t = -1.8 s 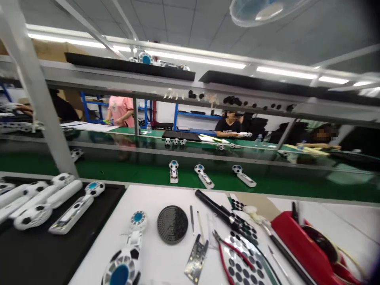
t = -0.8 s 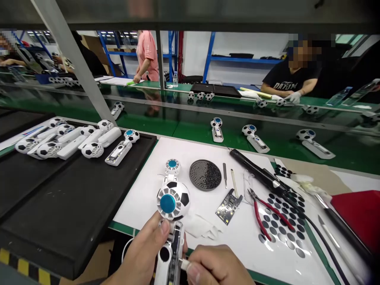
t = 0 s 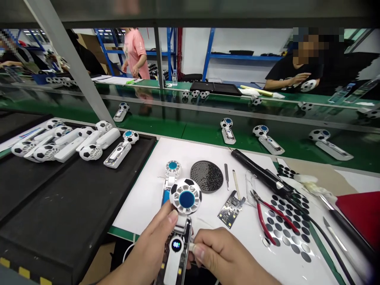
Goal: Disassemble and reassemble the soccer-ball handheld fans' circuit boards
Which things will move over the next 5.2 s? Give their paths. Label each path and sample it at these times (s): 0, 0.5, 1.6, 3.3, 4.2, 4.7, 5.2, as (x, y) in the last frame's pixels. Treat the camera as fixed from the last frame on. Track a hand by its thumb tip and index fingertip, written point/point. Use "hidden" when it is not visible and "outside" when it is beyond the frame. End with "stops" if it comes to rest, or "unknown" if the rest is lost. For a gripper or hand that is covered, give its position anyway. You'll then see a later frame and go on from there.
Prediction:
soccer-ball fan with digital display: (180, 230) (195, 191) (201, 188) (206, 187) (149, 175) (174, 187) (184, 189)
white USB charging cable: (192, 248) (208, 199) (214, 194) (213, 203) (205, 201) stops
left hand: (177, 209)/(184, 200) (201, 202)/(196, 176) (207, 196)/(197, 174) (209, 200)/(204, 177) (158, 181)/(153, 167) (184, 205)/(176, 179) (197, 218)/(187, 194)
right hand: (189, 242)/(195, 267) (207, 198)/(211, 215) (214, 190)/(216, 208) (216, 201)/(222, 215) (210, 198)/(215, 213) (204, 201)/(211, 212) (204, 200)/(209, 212)

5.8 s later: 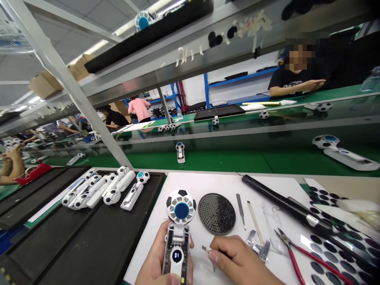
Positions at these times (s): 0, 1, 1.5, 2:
left hand: (181, 278)/(186, 242) (179, 273)/(182, 234) unknown

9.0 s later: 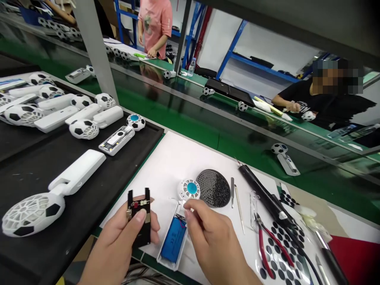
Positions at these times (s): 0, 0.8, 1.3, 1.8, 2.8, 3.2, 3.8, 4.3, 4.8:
small black circuit board: (140, 217) (163, 208) (165, 212) (164, 211) (168, 213) (175, 219) (176, 225) (177, 224) (180, 226)
left hand: (148, 210)/(155, 221) (162, 205)/(167, 192) (165, 220)/(171, 199) (159, 217)/(170, 199) (161, 221)/(167, 202) (169, 231)/(179, 209) (170, 236)/(180, 214) (171, 236)/(183, 215) (171, 237)/(186, 218)
right hand: (186, 216)/(179, 215) (176, 206)/(176, 218) (174, 214)/(170, 222) (189, 211)/(183, 215) (195, 210)/(187, 220) (189, 218)/(181, 225) (189, 220)/(183, 232) (193, 218)/(187, 234) (193, 221)/(188, 237)

